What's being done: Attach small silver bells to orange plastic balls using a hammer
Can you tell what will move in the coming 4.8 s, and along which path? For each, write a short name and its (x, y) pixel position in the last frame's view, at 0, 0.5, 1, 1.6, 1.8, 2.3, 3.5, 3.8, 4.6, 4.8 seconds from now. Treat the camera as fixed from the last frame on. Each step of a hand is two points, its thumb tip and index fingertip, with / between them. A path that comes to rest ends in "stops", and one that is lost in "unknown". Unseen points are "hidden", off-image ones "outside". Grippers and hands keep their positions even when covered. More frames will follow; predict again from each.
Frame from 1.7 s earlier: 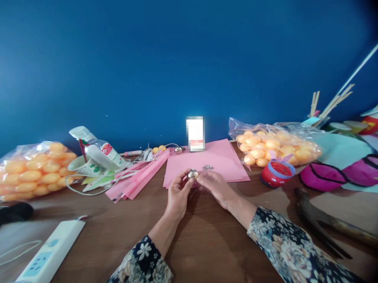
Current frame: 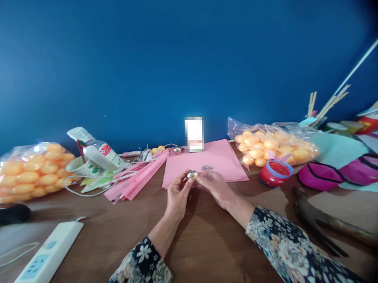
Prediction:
left hand: (193, 179)/(189, 170) (192, 179)/(188, 170) (193, 180)/(189, 170) (194, 180)/(190, 171) (192, 179)/(189, 169) (191, 177)/(189, 171) (192, 180)/(190, 173) (192, 181)/(193, 176) (191, 182)/(194, 180) (190, 182)/(193, 180)
right hand: (198, 177)/(198, 180) (197, 177)/(199, 179) (197, 176)/(195, 178) (197, 177)/(197, 178) (197, 175)/(199, 178) (195, 180)/(194, 173) (197, 180)/(196, 169) (199, 181)/(195, 166) (198, 182)/(194, 173) (198, 183)/(195, 175)

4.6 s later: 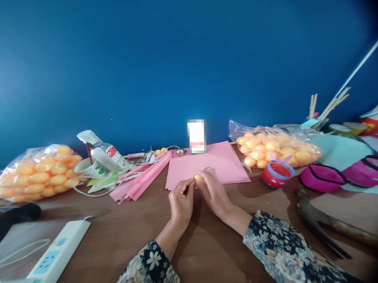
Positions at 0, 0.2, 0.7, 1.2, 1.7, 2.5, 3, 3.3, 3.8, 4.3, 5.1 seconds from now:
left hand: (193, 183)/(196, 181) (193, 183)/(196, 181) (193, 183)/(195, 182) (194, 182)/(194, 175) (194, 180)/(194, 174) (193, 180)/(194, 173) (194, 181)/(193, 176) (194, 181)/(193, 173) stops
right hand: (200, 183)/(196, 174) (200, 184)/(197, 176) (200, 184)/(198, 176) (202, 179)/(201, 174) (202, 177)/(200, 175) (202, 176)/(196, 173) (199, 180)/(195, 173) (199, 181)/(195, 173) (199, 180)/(195, 174) (199, 181)/(195, 172) (214, 172)/(212, 173)

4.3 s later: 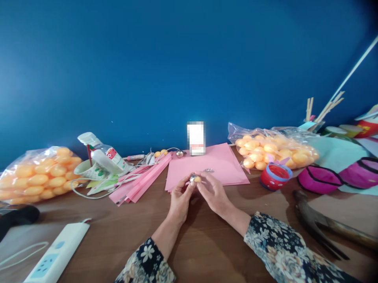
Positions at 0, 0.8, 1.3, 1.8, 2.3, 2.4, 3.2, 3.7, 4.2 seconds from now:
left hand: (194, 182)/(192, 174) (190, 180)/(190, 175) (187, 178)/(191, 174) (185, 178)/(190, 173) (186, 179)/(189, 173) (186, 179)/(190, 173) (191, 181)/(192, 173) stops
right hand: (198, 183)/(195, 173) (213, 174)/(211, 175) (212, 175)/(210, 177) (210, 176)/(208, 177) (211, 175)/(208, 177) (211, 175)/(208, 177) (197, 186)/(196, 174) (200, 184)/(197, 175) (199, 184)/(196, 173)

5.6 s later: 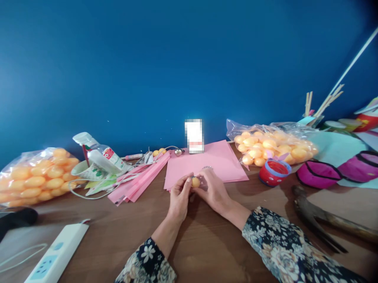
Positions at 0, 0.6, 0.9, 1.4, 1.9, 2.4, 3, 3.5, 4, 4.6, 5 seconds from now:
right hand: (194, 187)/(196, 179) (197, 183)/(193, 172) (198, 180)/(196, 172) (200, 176)/(196, 171) (214, 162)/(211, 162) (216, 169)/(213, 169) (215, 167)/(214, 170) (206, 170)/(205, 172) (202, 174)/(200, 175) (199, 179)/(199, 181) (199, 179)/(199, 181)

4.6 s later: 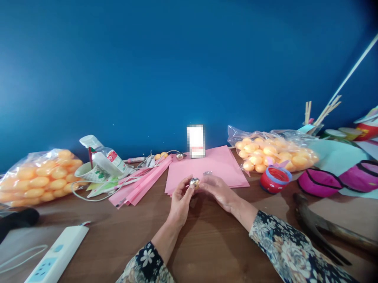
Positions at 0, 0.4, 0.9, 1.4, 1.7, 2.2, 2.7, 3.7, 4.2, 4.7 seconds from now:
right hand: (201, 184)/(200, 186) (200, 184)/(200, 186) (200, 183)/(200, 186) (200, 184)/(200, 187) (200, 184)/(200, 187) (201, 184)/(200, 187) (200, 185)/(200, 188) (199, 186)/(202, 184) (198, 184)/(200, 185) (196, 188)/(195, 180)

